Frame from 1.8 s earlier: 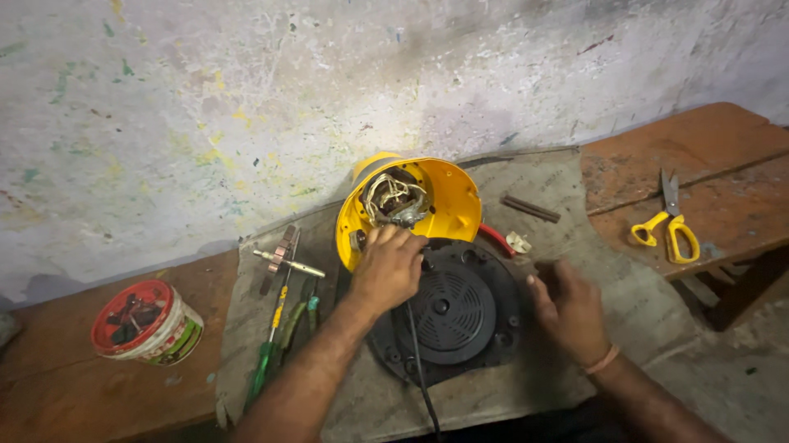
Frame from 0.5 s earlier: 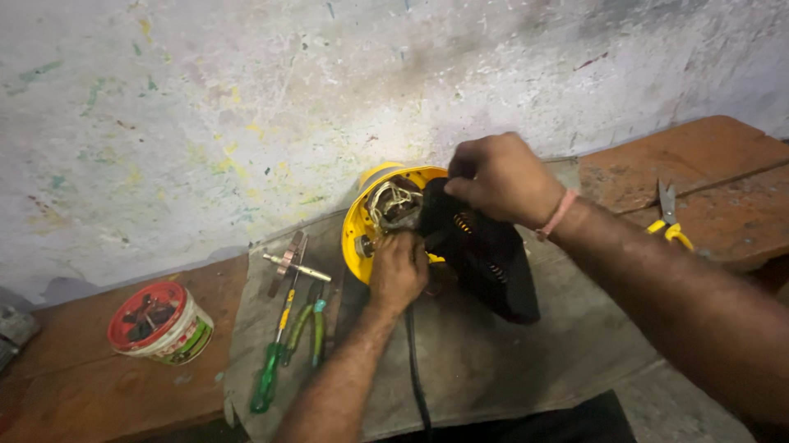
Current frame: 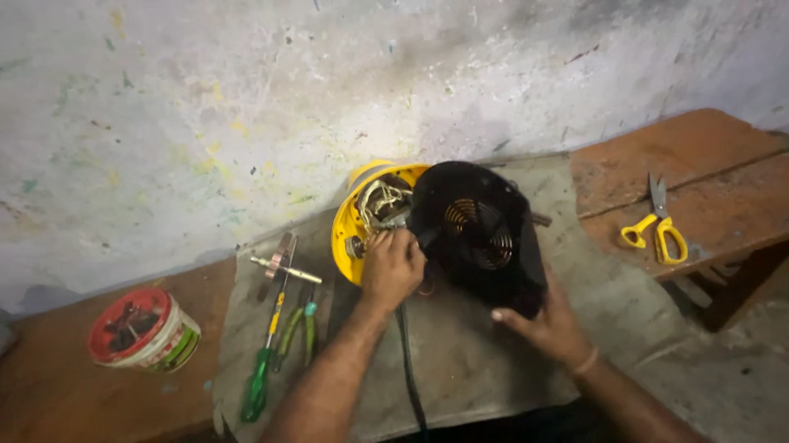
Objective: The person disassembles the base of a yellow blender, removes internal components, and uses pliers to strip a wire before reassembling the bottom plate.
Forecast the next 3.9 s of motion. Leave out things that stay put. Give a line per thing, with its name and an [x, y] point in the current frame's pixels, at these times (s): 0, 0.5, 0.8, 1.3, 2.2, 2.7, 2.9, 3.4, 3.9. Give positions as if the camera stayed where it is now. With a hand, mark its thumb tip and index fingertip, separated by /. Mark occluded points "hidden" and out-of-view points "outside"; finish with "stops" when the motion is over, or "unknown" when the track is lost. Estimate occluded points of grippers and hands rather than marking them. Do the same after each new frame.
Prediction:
left hand: [415, 243]/[410, 241] [413, 259]/[412, 254] [414, 266]/[413, 260] [418, 255]/[410, 252] [421, 233]/[408, 245] [416, 243]/[406, 252] [411, 245]/[402, 250] [417, 253]/[414, 247] [413, 249]/[403, 247]
right hand: [499, 303]/[529, 241] [503, 288]/[524, 247] [506, 285]/[526, 240] [506, 284]/[525, 241] [501, 289]/[521, 251] [502, 289]/[520, 255] [504, 289]/[520, 255] [501, 291]/[517, 255] [497, 295]/[513, 257]

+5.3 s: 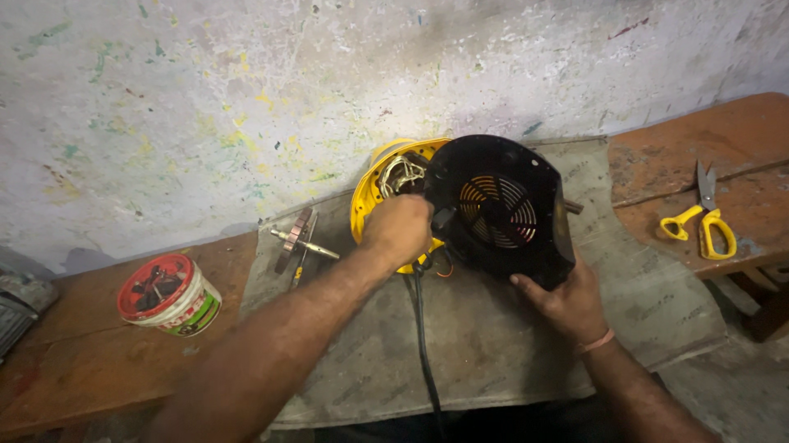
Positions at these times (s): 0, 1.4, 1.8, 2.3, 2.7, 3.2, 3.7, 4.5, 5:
black round vented base plate: [498, 210] [495, 215] [495, 215] [494, 214] [493, 216] [500, 215] [498, 215] [504, 220] [522, 240]
left hand: [420, 225]/[426, 222] [434, 235]/[418, 221] [423, 230]/[416, 225] [422, 228]/[418, 220] [421, 228]/[423, 223] [432, 249]/[429, 239] [435, 283]/[430, 269] [412, 279]/[406, 274] [401, 246]/[399, 250]
right hand: [514, 277]/[533, 239] [513, 282]/[535, 240] [511, 282]/[534, 239] [511, 284]/[534, 240] [510, 289]/[532, 246] [515, 290]/[532, 254] [516, 286]/[534, 250] [529, 281]/[547, 235] [535, 298]/[569, 259]

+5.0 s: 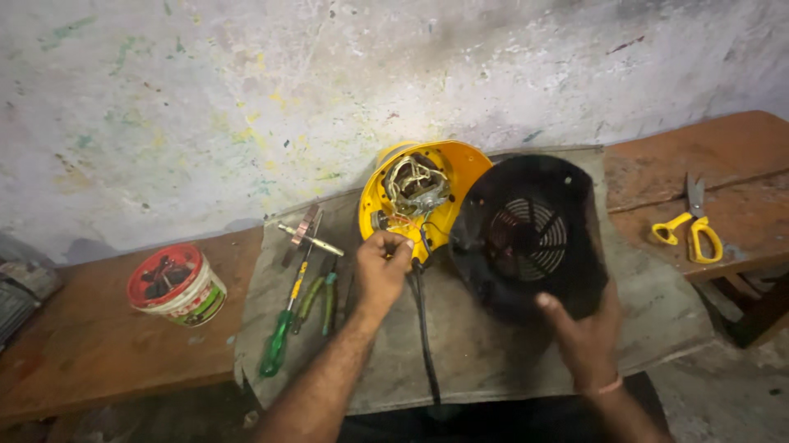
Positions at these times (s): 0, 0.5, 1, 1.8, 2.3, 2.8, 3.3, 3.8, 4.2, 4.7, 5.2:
black round vented base plate: [528, 239] [498, 277] [488, 290] [481, 297] stops
yellow-handled scissors: [692, 220] [692, 220] [692, 220] [692, 220] [692, 220] [692, 220] [683, 213] [693, 221] [572, 223] [507, 262] [490, 259]
thin black wire: [423, 236] [423, 233] [427, 226] [434, 226] [431, 221] [429, 223] [429, 221] [428, 221] [432, 219] [442, 229] [443, 229]
left hand: [409, 242]/[406, 246] [416, 233]/[414, 227] [419, 247]/[420, 240] [421, 238]/[421, 232] [453, 251]/[452, 242] [453, 247]/[448, 241] [455, 246]/[450, 244] [451, 246]/[447, 238] [446, 238]/[441, 231] [439, 231]/[438, 225] [443, 235]/[446, 230]
right hand: [540, 295]/[573, 258] [509, 323]/[530, 294] [494, 339]/[478, 353] [434, 350]/[421, 364] [424, 359]/[427, 377] [571, 312]/[562, 280] [661, 228]/[674, 235] [682, 221]/[697, 213] [571, 255]/[574, 209] [523, 307]/[504, 251] [524, 307]/[500, 257]

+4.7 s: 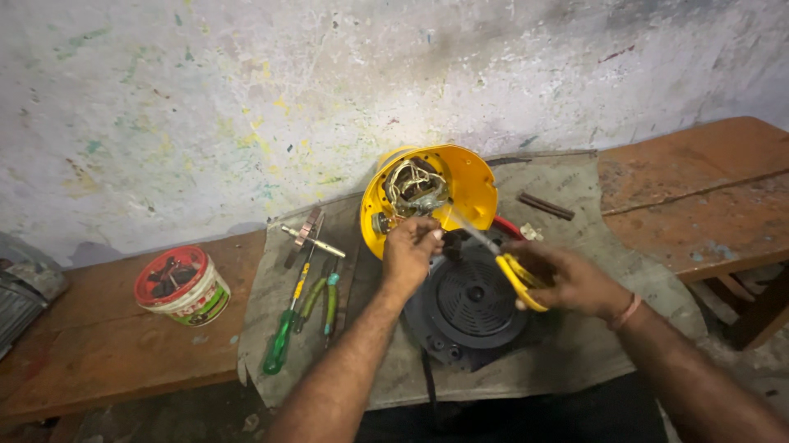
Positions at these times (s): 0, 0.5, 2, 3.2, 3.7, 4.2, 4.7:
yellow-handled scissors: [505, 261] [490, 258] [484, 255] [485, 256] [488, 256] [579, 223] [589, 229]
left hand: [439, 233]/[438, 228] [443, 237]/[446, 232] [440, 235]/[441, 235] [440, 235]/[440, 237] [436, 238]/[440, 236] [437, 255]/[437, 245] [452, 251]/[453, 244]
right hand: [521, 305]/[503, 251] [522, 304]/[498, 257] [517, 295]/[497, 257] [516, 295]/[495, 257] [511, 299]/[499, 257] [578, 238]/[590, 225] [501, 247]/[502, 223]

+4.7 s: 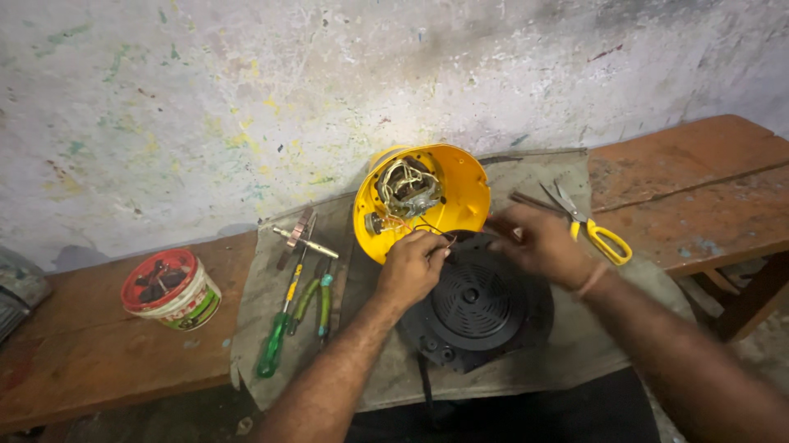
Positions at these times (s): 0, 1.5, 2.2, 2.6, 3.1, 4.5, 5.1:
left hand: [445, 251]/[446, 244] [435, 242]/[439, 236] [439, 244]/[436, 237] [437, 241]/[434, 237] [437, 239]/[438, 237] [435, 228]/[434, 223] [438, 223]/[439, 220]
right hand: [495, 246]/[495, 221] [456, 258]/[444, 245] [454, 231]/[455, 221] [454, 248]/[443, 226] [455, 234]/[453, 222] [594, 237]/[600, 218] [580, 252]/[580, 211]

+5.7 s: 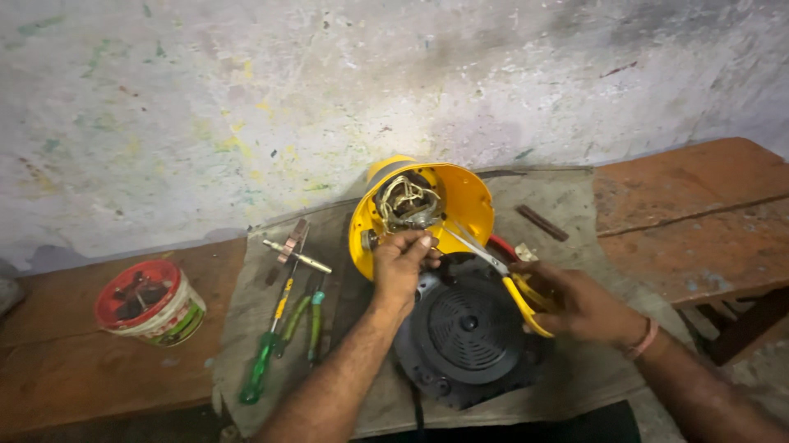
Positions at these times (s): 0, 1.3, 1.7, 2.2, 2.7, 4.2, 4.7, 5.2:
yellow-handled scissors: [505, 276] [479, 272] [556, 247] [562, 232] [577, 246] stops
left hand: [426, 240]/[428, 236] [429, 252]/[431, 252] [430, 253]/[431, 247] [430, 257]/[430, 255] [425, 261]/[429, 257] [437, 259]/[430, 256] [434, 256]/[434, 255] [428, 260]/[431, 255]
right hand: [529, 327]/[508, 275] [509, 310]/[486, 269] [547, 273]/[552, 236] [555, 253]/[555, 244] [454, 275]/[445, 260] [450, 251]/[453, 240] [455, 230]/[457, 221] [451, 272]/[430, 250]

